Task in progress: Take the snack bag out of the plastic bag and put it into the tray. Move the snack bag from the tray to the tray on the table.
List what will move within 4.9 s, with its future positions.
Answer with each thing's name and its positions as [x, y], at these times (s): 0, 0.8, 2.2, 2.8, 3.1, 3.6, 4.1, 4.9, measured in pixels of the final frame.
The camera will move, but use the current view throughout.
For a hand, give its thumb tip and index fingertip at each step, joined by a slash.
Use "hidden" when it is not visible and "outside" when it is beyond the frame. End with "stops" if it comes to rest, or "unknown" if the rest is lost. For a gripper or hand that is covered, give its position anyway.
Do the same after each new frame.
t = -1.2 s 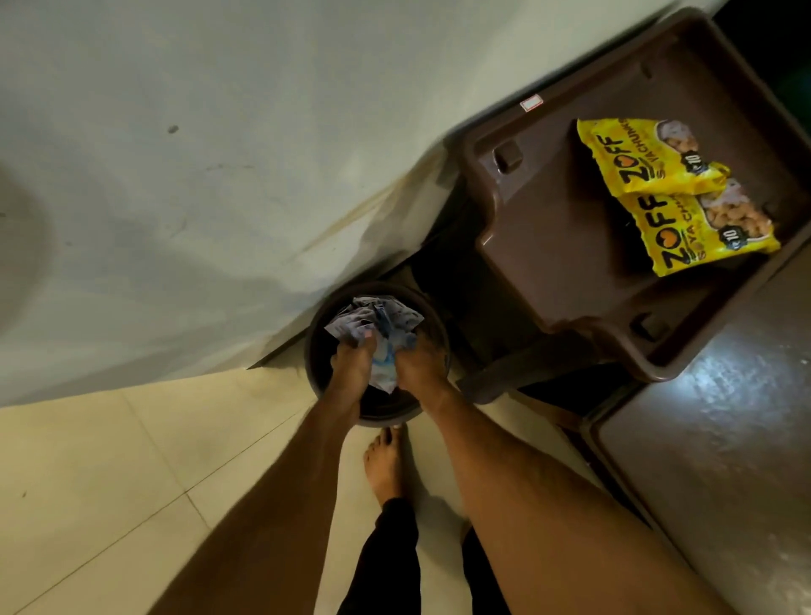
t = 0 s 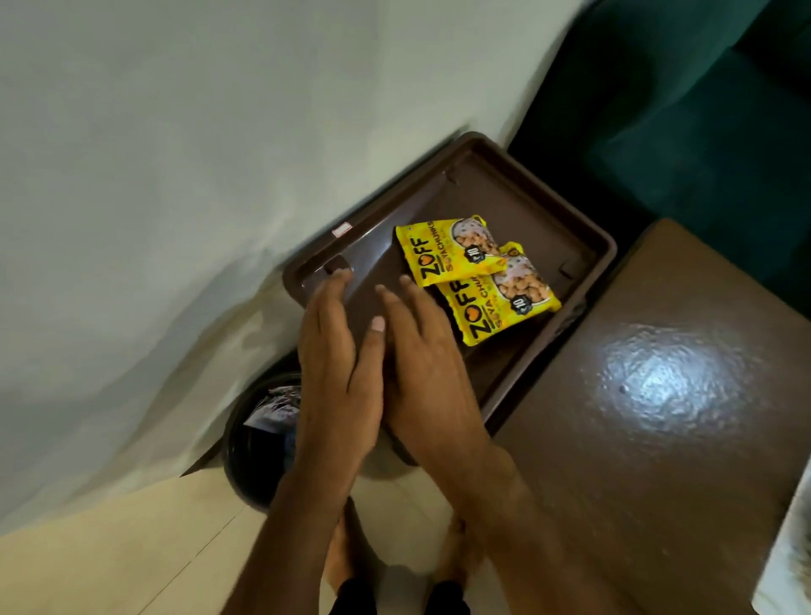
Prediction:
yellow Zoff soya chunks snack bag: [450, 249] [456, 243] [440, 245] [399, 264] [391, 285] [400, 290] [420, 295] [465, 284]
yellow Zoff soya chunks snack bag: [499, 298] [499, 298] [499, 298] [490, 291] [488, 288] [505, 258] [492, 270] [586, 291]
left hand: [375, 317]/[350, 266] [433, 273]/[454, 243] [396, 212]/[424, 230] [384, 237]/[397, 246] [372, 253]/[384, 252] [366, 264]/[369, 262] [434, 227]/[453, 252] [472, 264]/[426, 240]
right hand: [376, 350]/[389, 291] [497, 274]/[494, 229] [476, 266]/[485, 237] [508, 279]/[518, 245] [471, 301]/[508, 231] [518, 263]/[505, 257] [524, 266]/[503, 259] [629, 257]/[600, 280]

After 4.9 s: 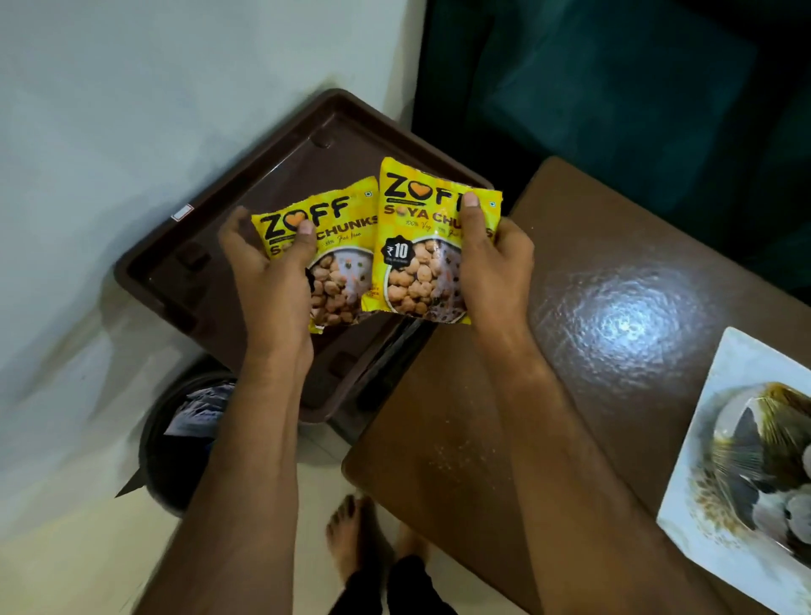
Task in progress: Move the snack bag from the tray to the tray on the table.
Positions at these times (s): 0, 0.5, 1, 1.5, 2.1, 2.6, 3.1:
yellow Zoff soya chunks snack bag: [324, 255] [448, 285] [690, 379] outside outside outside outside
yellow Zoff soya chunks snack bag: [431, 242] [588, 309] outside outside outside outside outside
left hand: [309, 230]/[261, 212] [445, 253]/[435, 242] [704, 346]/[682, 332] outside outside outside/[809, 394] outside
right hand: [472, 199]/[454, 229] [644, 267]/[607, 294] outside outside outside outside outside

